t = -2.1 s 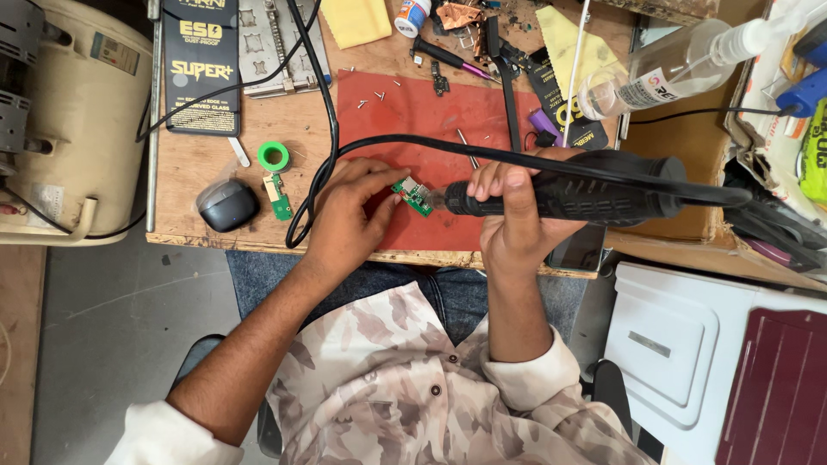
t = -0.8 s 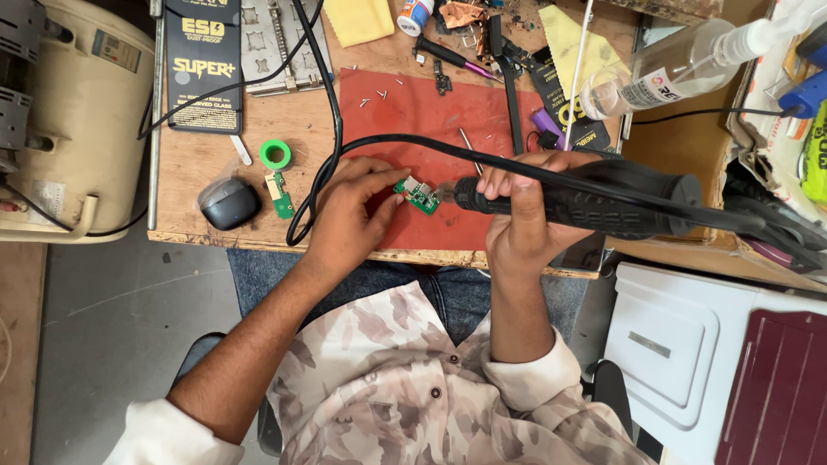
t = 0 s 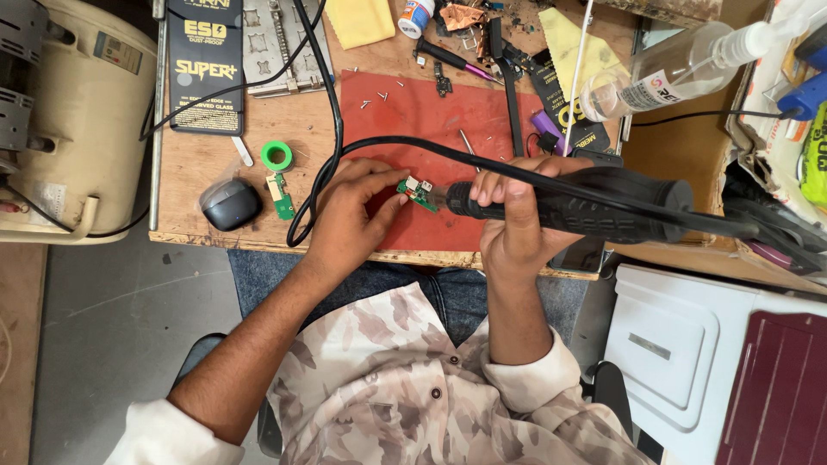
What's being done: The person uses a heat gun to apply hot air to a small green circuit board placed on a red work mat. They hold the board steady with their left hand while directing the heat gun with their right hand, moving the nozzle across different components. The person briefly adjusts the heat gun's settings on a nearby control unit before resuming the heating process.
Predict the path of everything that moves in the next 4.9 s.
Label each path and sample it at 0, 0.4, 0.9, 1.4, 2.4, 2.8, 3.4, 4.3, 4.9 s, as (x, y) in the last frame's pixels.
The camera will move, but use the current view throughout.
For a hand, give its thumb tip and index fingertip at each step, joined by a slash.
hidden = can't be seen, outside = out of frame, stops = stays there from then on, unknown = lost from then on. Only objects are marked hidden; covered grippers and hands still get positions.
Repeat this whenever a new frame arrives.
black heat gun: (575, 203) (571, 204) (572, 211) (572, 206) (571, 213) (572, 216) (569, 215) (568, 221) (586, 212)
left hand: (401, 199)/(409, 173) (401, 197)/(407, 171) (397, 196)/(407, 167) (393, 197)/(405, 169) (368, 201)/(405, 174) (368, 200)/(405, 174) (377, 193)/(405, 174) (402, 202)/(406, 180) (404, 201)/(410, 177)
right hand: (519, 166)/(543, 165) (515, 173)/(545, 163) (506, 178)/(539, 170) (513, 183)/(538, 170) (513, 200)/(537, 174) (517, 212)/(536, 178) (519, 210)/(537, 173) (513, 210)/(539, 182) (524, 184)/(550, 171)

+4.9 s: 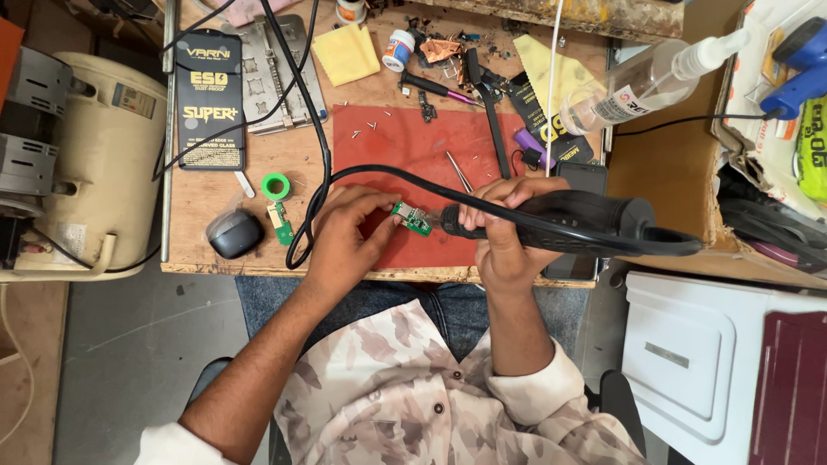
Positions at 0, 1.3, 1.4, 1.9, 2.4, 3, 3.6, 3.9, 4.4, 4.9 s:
black heat gun: (553, 222) (554, 218) (558, 215) (558, 214) (551, 217) (554, 214) (550, 212) (550, 213) (552, 223) (587, 214)
left hand: (394, 221)/(398, 198) (398, 225)/(395, 199) (397, 226)/(395, 200) (403, 233)/(398, 197) (402, 229)/(397, 198) (403, 233)/(398, 199) (415, 232)/(402, 194) (410, 236)/(399, 198) (409, 235)/(395, 202) (397, 219)/(413, 197)
right hand: (493, 200)/(519, 186) (498, 194)/(525, 180) (502, 193)/(529, 178) (503, 191)/(528, 177) (497, 193)/(524, 179) (514, 213)/(532, 180) (515, 214)/(535, 172) (507, 201)/(531, 174) (499, 197)/(530, 182) (549, 191)/(569, 190)

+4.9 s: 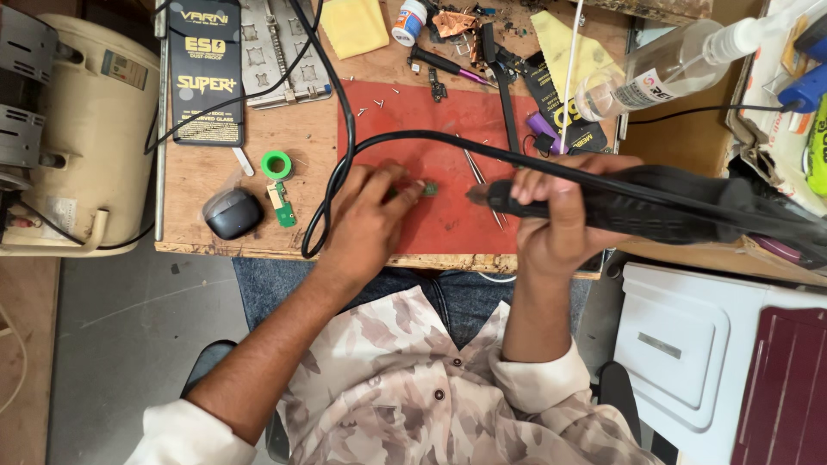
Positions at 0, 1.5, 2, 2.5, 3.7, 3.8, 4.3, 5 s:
black heat gun: (614, 203) outside outside outside hidden hidden hidden hidden
small green circuit board with metal ports: (425, 189) (382, 244) (376, 233) (373, 235) hidden hidden hidden (416, 303)
left hand: (402, 206)/(420, 183) (389, 242)/(394, 239) (395, 232)/(394, 235) (395, 234)/(394, 233) (271, 341)/(352, 188) (279, 377)/(365, 202) (303, 266)/(391, 172) (311, 174)/(412, 128)
right hand: (566, 178)/(586, 178) outside unknown

